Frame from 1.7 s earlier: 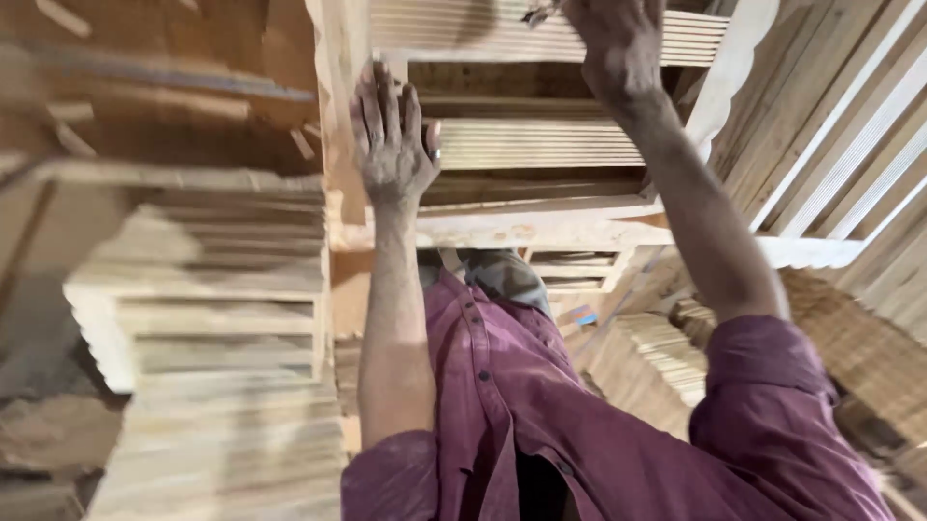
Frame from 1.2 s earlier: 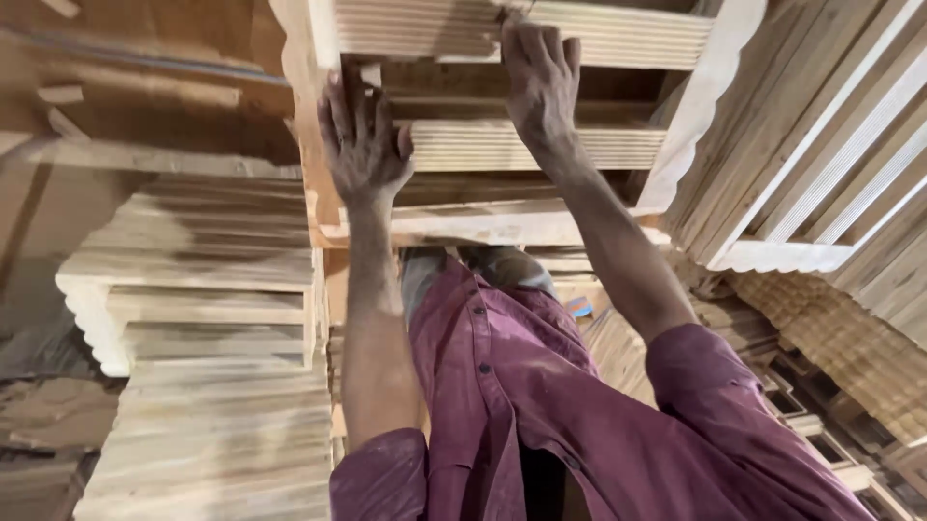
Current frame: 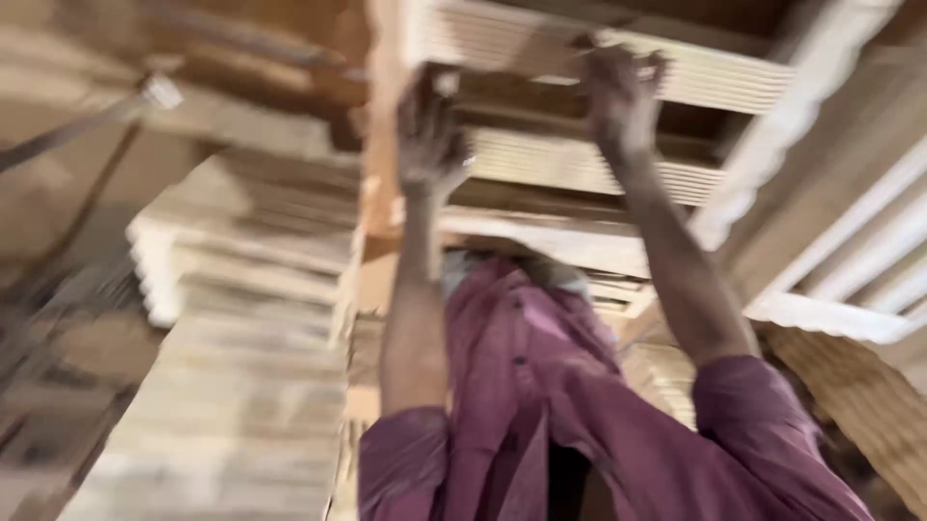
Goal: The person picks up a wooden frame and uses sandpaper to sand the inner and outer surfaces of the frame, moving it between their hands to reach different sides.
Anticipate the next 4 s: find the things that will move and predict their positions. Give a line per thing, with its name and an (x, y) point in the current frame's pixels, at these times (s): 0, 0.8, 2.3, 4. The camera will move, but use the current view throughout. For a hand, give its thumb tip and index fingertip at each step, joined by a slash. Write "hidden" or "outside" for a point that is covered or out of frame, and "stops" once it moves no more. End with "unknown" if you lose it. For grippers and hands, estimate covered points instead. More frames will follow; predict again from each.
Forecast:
slatted wooden frame with scalloped edges: (558, 123) (532, 123) (517, 124) (519, 122)
left hand: (437, 128)/(424, 91) (428, 149)/(398, 117) (422, 141)/(391, 116) (422, 123)/(393, 97)
right hand: (586, 62)/(568, 53) (562, 57)/(544, 52) (540, 53)/(542, 56) (567, 75)/(569, 71)

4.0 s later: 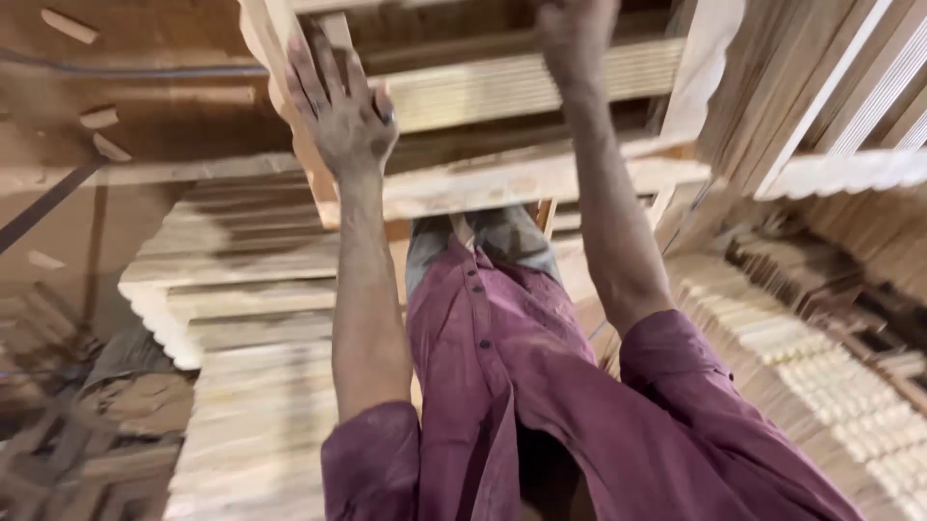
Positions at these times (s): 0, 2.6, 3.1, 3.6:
slatted wooden frame with scalloped edges: (492, 58) outside outside outside
left hand: (381, 78)/(347, 53) (565, 50)/outside (573, 46)/outside (580, 41)/outside

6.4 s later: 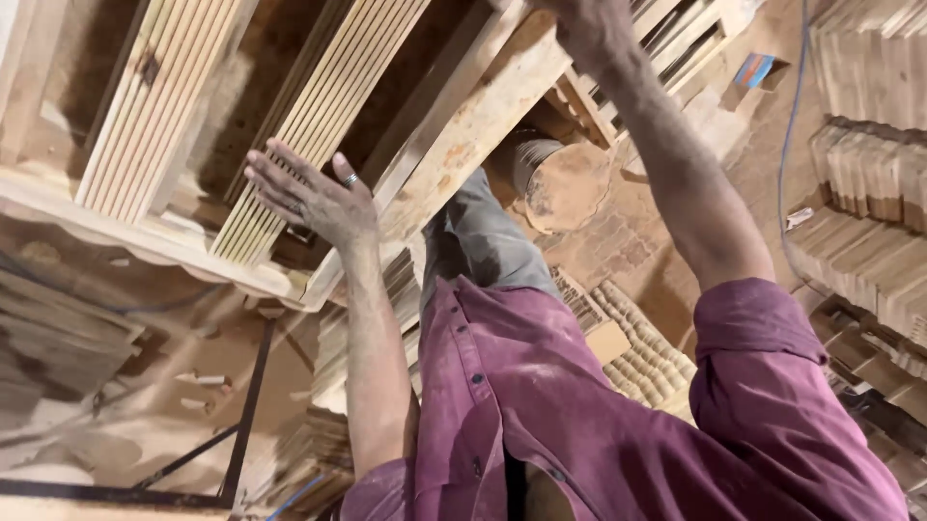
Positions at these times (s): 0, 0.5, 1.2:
slatted wooden frame with scalloped edges: (304, 72) (310, 77) (324, 66)

